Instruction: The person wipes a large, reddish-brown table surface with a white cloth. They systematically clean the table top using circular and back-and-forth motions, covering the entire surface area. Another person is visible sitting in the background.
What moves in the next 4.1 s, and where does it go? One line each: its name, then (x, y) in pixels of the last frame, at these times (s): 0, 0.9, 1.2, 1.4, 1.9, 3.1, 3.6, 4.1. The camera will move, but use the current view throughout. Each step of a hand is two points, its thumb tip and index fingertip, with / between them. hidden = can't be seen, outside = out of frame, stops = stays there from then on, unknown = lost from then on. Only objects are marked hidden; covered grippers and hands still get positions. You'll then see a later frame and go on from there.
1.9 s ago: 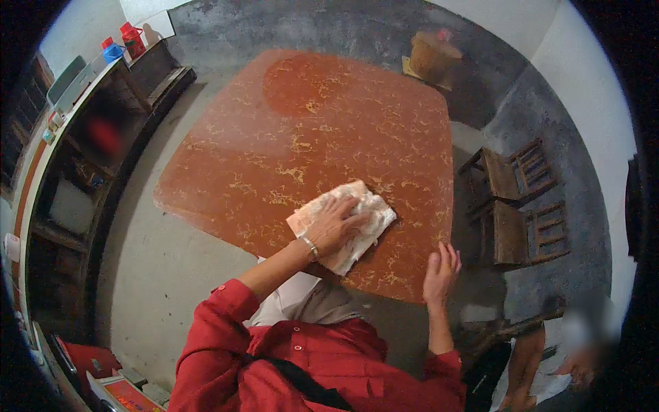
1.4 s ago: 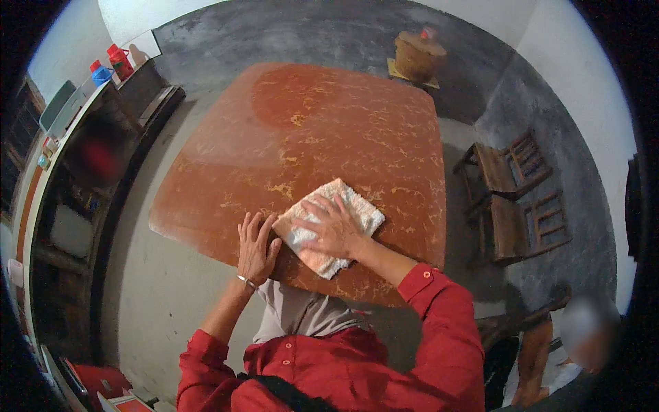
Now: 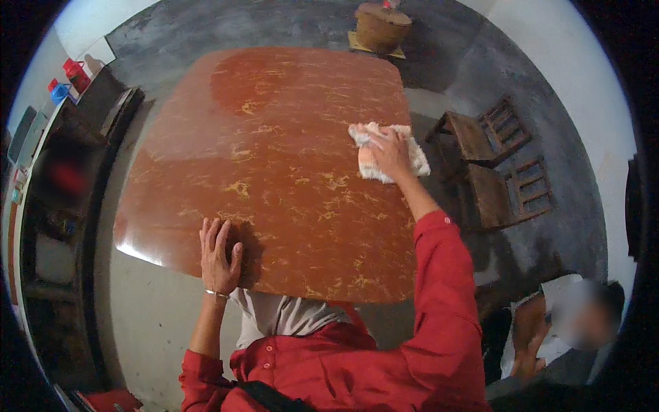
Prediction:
white and peach cloth: (388, 152) (398, 154) (383, 238) (387, 263) (346, 194) (381, 207) (258, 180) (278, 234)
right hand: (371, 146)/(367, 133) (384, 146)/(383, 134) (367, 245)/(361, 226) (377, 281)/(370, 261) (329, 198)/(319, 181) (367, 213)/(359, 197) (239, 192)/(232, 179) (310, 230)/(318, 197)

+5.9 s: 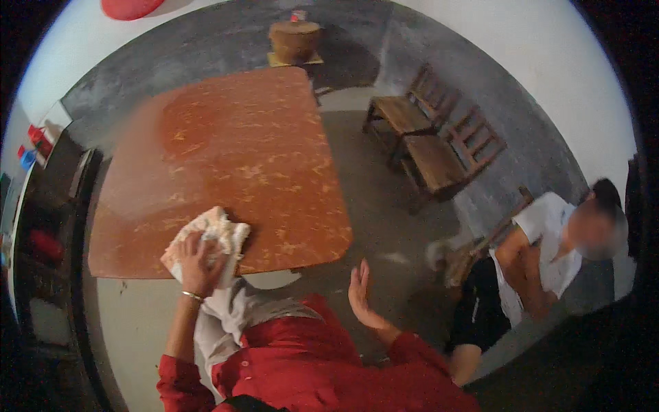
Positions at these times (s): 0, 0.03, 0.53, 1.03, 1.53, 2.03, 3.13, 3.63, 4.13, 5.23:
white and peach cloth: (208, 247) (212, 244) (222, 263) (212, 294) (198, 299) (197, 298) (209, 304) (222, 307) (230, 315) (232, 317)
red plastic stool: (318, 308) (318, 308) (318, 308) (297, 327) (302, 324) (343, 301) (356, 262) (339, 233) (333, 200) (334, 195)
left hand: (222, 258)/(215, 244) (225, 258)/(218, 244) (240, 278)/(228, 261) (211, 314)/(206, 293) (196, 319)/(191, 300) (201, 320)/(193, 302) (215, 308)/(203, 299) (232, 311)/(218, 304) (250, 322)/(239, 312) (255, 313)/(237, 308)
right hand: (359, 269)/(364, 260) (352, 280)/(357, 273) (355, 321)/(365, 314) (321, 334)/(339, 330) (327, 321)/(353, 317) (338, 294)/(356, 276) (332, 277)/(334, 251) (331, 265)/(327, 237) (343, 233)/(336, 212) (347, 214)/(355, 206)

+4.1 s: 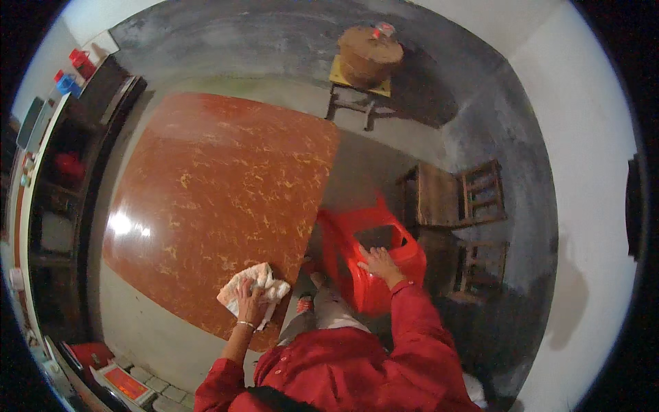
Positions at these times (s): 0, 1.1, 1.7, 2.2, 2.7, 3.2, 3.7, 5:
white and peach cloth: (253, 293) (257, 296) (270, 270) (264, 252) (251, 246) (255, 258) (229, 297) (191, 249)
red plastic stool: (373, 253) (376, 248) (403, 252) hidden hidden hidden hidden hidden
left hand: (269, 303)/(263, 294) (278, 301)/(266, 293) (296, 273)/(279, 266) (293, 247)/(276, 239) (278, 234)/(258, 224) (221, 316)/(203, 324) (215, 335)/(203, 339) (214, 321)/(201, 331)
right hand: (360, 265)/(362, 247) (366, 247)/(373, 242) (380, 230)/(381, 223) (353, 220)/(353, 214) (338, 221)/(335, 217) (305, 241)/(302, 240) (237, 315)/(220, 323) (193, 267)/(176, 268)

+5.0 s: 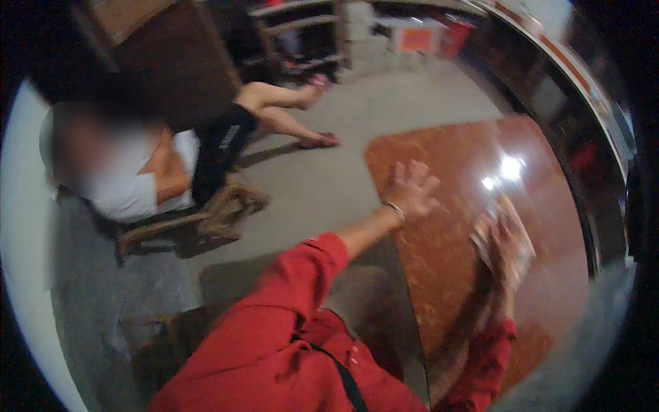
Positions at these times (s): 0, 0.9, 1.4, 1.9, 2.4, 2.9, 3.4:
white and peach cloth: (502, 241) (510, 328) (457, 392) (462, 399) (522, 353) (483, 351) (528, 302)
left hand: (430, 201)/(429, 178) (418, 190)/(419, 168) (411, 184)/(412, 163) unknown
right hand: (488, 230)/(496, 212) (505, 306)/(520, 295) (447, 375)/(467, 366) (455, 384)/(473, 377) (524, 337)/(534, 329) (469, 337)/(485, 323) (524, 282)/(536, 273)

